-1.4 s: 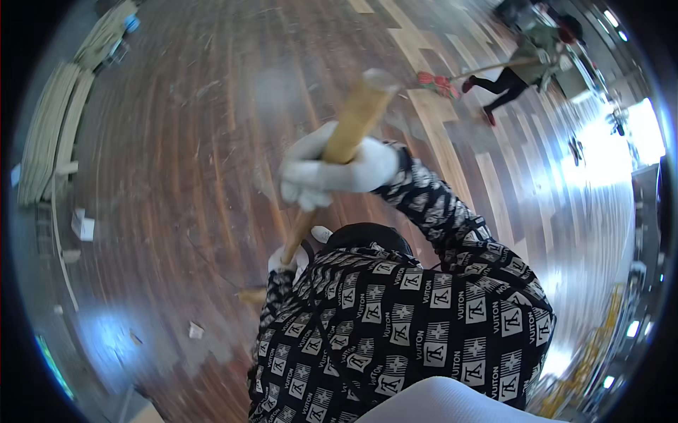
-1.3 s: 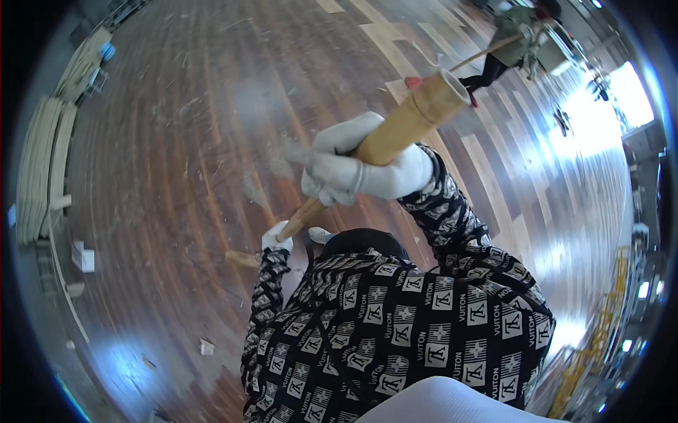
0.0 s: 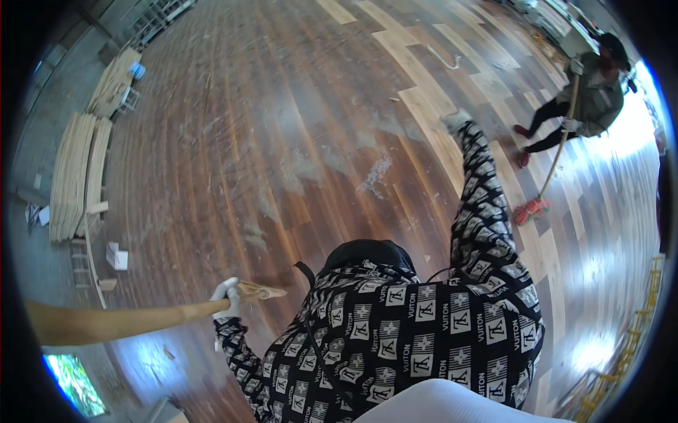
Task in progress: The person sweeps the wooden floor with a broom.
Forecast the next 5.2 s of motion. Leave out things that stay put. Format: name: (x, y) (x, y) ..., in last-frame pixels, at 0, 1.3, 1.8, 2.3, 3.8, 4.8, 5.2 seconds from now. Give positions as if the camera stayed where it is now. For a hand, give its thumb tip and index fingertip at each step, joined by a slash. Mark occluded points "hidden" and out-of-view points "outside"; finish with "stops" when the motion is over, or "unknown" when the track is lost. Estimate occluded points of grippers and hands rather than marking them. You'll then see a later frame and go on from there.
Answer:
bamboo-handled broom: (191, 312) (289, 317) (294, 324) (279, 380) (218, 384) (191, 394) (215, 400)
left hand: (229, 290)/(232, 282) (308, 319)/(310, 313) (275, 263)/(277, 259) (300, 368)/(294, 361) (256, 376)/(257, 373) (225, 385)/(220, 377) (246, 396)/(244, 389)
right hand: (435, 118)/(448, 116) (229, 317)/(251, 324) (257, 357)/(257, 346) (241, 390)/(252, 388) (161, 387)/(169, 387) (150, 407)/(162, 411) (165, 412)/(175, 415)

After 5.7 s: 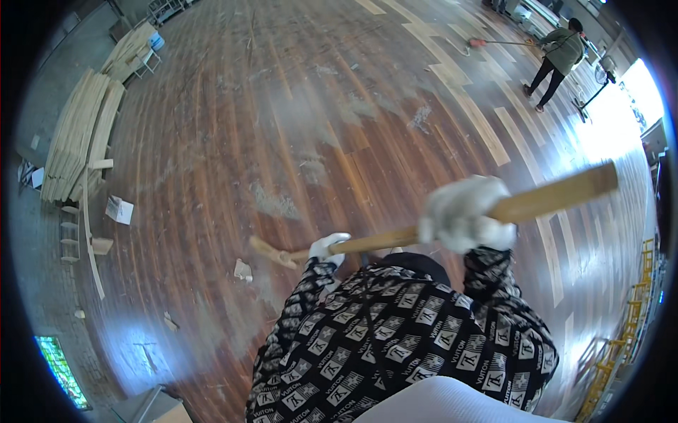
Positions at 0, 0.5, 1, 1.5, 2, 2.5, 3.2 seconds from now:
bamboo-handled broom: (362, 244) (498, 196) (444, 174) (512, 125) (545, 125) (512, 85) (561, 84)
left hand: (341, 246)/(347, 237) (467, 193)/(473, 191) (404, 188)/(408, 184) (487, 145)/(492, 145) (530, 148)/(533, 150) (488, 100)/(490, 98) (550, 105)/(553, 107)
right hand: (476, 239)/(469, 252) (570, 252)/(565, 247) (518, 149)/(513, 154) (617, 136)/(605, 124) (629, 124)/(623, 126) (574, 88)/(573, 90) (622, 80)/(624, 80)

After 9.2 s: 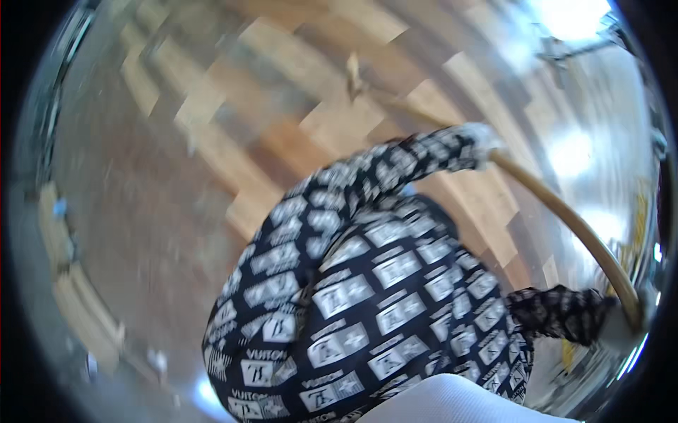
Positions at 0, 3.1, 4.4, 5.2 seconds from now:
bamboo-handled broom: (506, 164) (364, 2) outside outside
left hand: (483, 162)/(493, 160) (361, 43)/(368, 39) (298, 31)/(305, 26) outside

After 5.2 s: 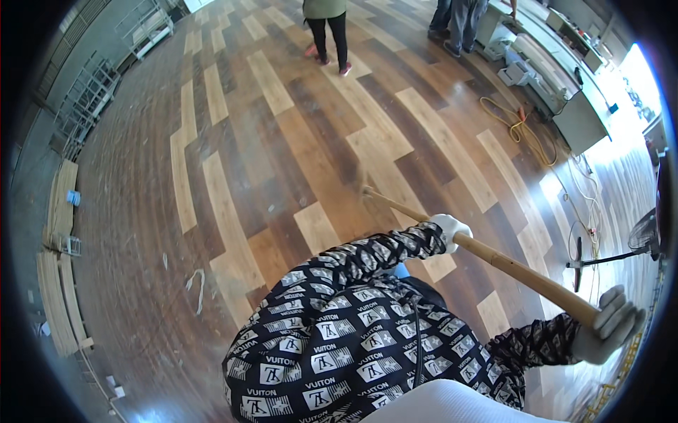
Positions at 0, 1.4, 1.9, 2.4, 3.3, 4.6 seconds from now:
bamboo-handled broom: (471, 245) (459, 97) (383, 70) (337, 92) (306, 131) (350, 66)
left hand: (457, 241)/(467, 238) (451, 121)/(460, 119) (377, 109)/(384, 104) (334, 111)/(336, 109) (310, 142)/(309, 141) (348, 83)/(346, 75)
right hand: (616, 304)/(630, 306) (590, 88)/(592, 72) (446, 7)/(451, 18) (423, 33)/(423, 30) (363, 39)/(367, 38) outside

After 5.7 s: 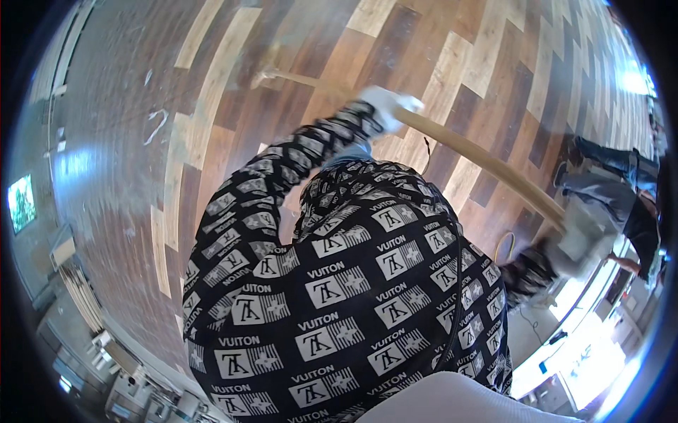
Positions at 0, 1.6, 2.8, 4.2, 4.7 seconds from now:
bamboo-handled broom: (418, 123) (511, 187) (509, 50) outside (568, 37)
left hand: (404, 114)/(422, 103) (495, 173)/(504, 178) (478, 57)/(483, 59) (498, 5)/(502, 11) (556, 27)/(560, 32)
right hand: (582, 225)/(598, 220) (575, 409)/(568, 407) (627, 140)/(631, 136) unknown

